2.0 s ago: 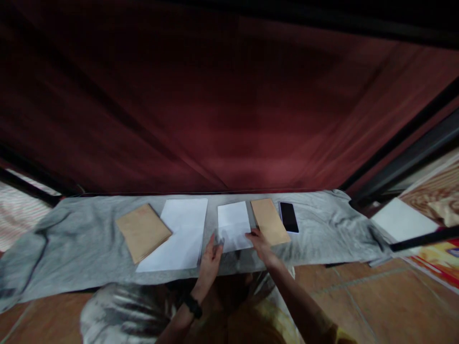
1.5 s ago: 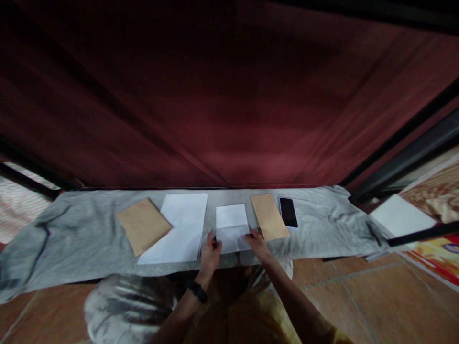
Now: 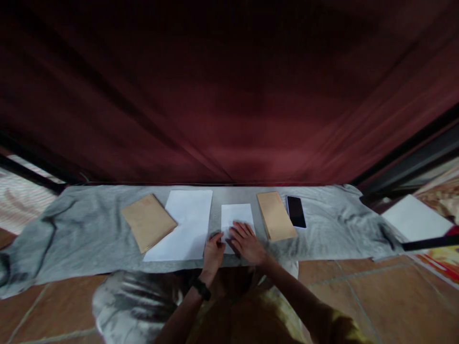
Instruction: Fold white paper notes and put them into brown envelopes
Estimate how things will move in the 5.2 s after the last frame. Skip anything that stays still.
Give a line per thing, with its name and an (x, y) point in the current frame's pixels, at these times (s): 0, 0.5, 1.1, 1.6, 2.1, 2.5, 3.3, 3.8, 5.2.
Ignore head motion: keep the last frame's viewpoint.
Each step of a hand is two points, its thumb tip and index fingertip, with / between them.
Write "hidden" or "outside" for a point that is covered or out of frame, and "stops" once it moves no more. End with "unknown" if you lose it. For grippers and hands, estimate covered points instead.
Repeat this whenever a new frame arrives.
white paper note: (238, 227) (238, 227) (238, 227) (237, 226) (237, 226) (238, 226) (236, 225) (236, 223) (235, 218)
left hand: (221, 244)/(225, 235) (227, 244)/(230, 233) (233, 258)/(227, 239) (233, 259)/(240, 247) (232, 255)/(240, 243) (228, 253)/(236, 241) (223, 244)/(225, 243) (221, 232)/(222, 236) (237, 233)/(234, 222)
right hand: (233, 241)/(229, 229) (243, 247)/(240, 234) (243, 247)/(241, 234) (246, 254)/(243, 239) (248, 255)/(243, 241) (249, 253)/(244, 241) (254, 243)/(249, 240) (252, 230)/(252, 229) unknown

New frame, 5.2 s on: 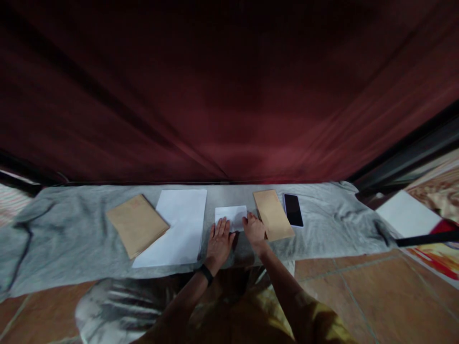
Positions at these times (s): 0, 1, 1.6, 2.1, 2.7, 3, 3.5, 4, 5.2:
left hand: (233, 235)/(230, 223) (231, 225)/(227, 214) (237, 238)/(235, 224) (232, 239)/(233, 224) (231, 223)/(225, 210) (226, 225)/(224, 211) (227, 222)/(218, 211) (234, 243)/(231, 227) (235, 249)/(233, 232)

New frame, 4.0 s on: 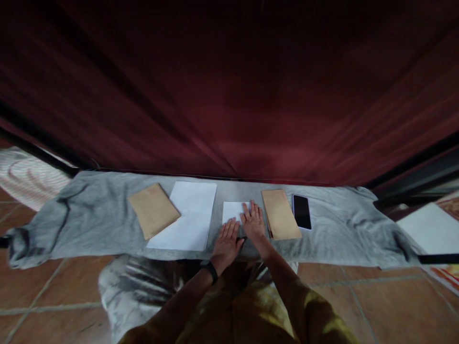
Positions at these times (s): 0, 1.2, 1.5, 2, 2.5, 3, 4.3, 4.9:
left hand: (239, 236)/(237, 221) (239, 242)/(239, 226) (238, 243)/(239, 226) (237, 242)/(234, 225) (242, 229)/(242, 215) (242, 220)/(239, 207) (236, 220)/(229, 206) (233, 223)/(230, 212)
right hand: (242, 216)/(244, 205) (244, 217)/(245, 206) (238, 228)/(236, 217) (243, 234)/(247, 219) (245, 233)/(248, 219) (243, 233)/(247, 219) (244, 219)/(249, 207) (244, 219)/(249, 208)

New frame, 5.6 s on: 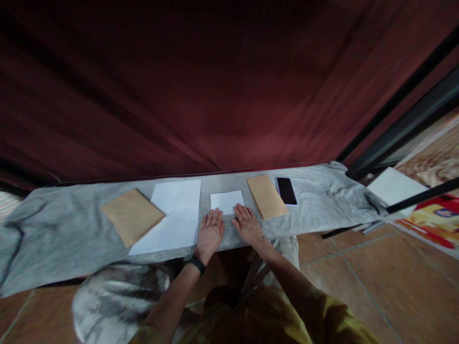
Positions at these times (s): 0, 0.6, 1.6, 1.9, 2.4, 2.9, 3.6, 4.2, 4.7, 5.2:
left hand: (223, 225)/(222, 213) (224, 218)/(224, 210) (227, 218)/(231, 222) (235, 229)/(232, 215) (233, 233)/(232, 216) (231, 235)/(221, 219) (241, 225)/(235, 210) (226, 222)/(224, 208) (227, 222)/(226, 208) (234, 215)/(231, 203)
right hand: (234, 221)/(234, 209) (242, 206)/(241, 205) (241, 210)/(240, 206) (242, 213)/(239, 210) (231, 220)/(227, 212) (236, 232)/(237, 216) (241, 230)/(239, 216) (235, 225)/(233, 212) (236, 212)/(236, 201) (237, 212)/(236, 200)

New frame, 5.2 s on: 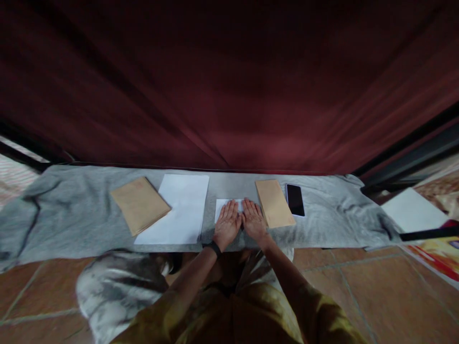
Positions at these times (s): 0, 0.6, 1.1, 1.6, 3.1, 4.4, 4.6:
left hand: (239, 218)/(237, 205) (234, 215)/(230, 201) (232, 221)/(230, 207) (235, 235)/(229, 219) (236, 241)/(234, 222) (236, 241)/(234, 223) (233, 235)/(230, 218)
right hand: (242, 215)/(243, 202) (242, 215)/(243, 203) (242, 215)/(243, 203) (242, 215)/(243, 202) (241, 236)/(240, 222) (236, 231)/(235, 218) (236, 231)/(236, 218)

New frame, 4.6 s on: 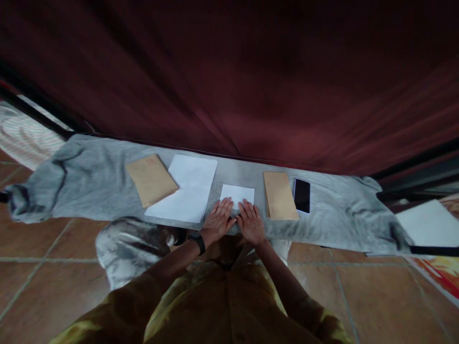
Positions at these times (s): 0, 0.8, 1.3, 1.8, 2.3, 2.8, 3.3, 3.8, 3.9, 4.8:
left hand: (235, 221)/(234, 204) (239, 203)/(239, 191) (239, 204)/(239, 191) (240, 205)/(238, 191) (227, 204)/(224, 192) (225, 200)/(222, 190) (236, 192)/(232, 185) (232, 204)/(228, 195) (228, 203)/(225, 191) (240, 224)/(236, 208)
right hand: (238, 217)/(239, 204) (239, 216)/(240, 205) (245, 202)/(248, 191) (246, 200)/(251, 189) (246, 200)/(251, 188) (246, 200)/(251, 189) (236, 207)/(239, 194) (250, 202)/(239, 201) (245, 208)/(237, 210) (239, 219)/(238, 207)

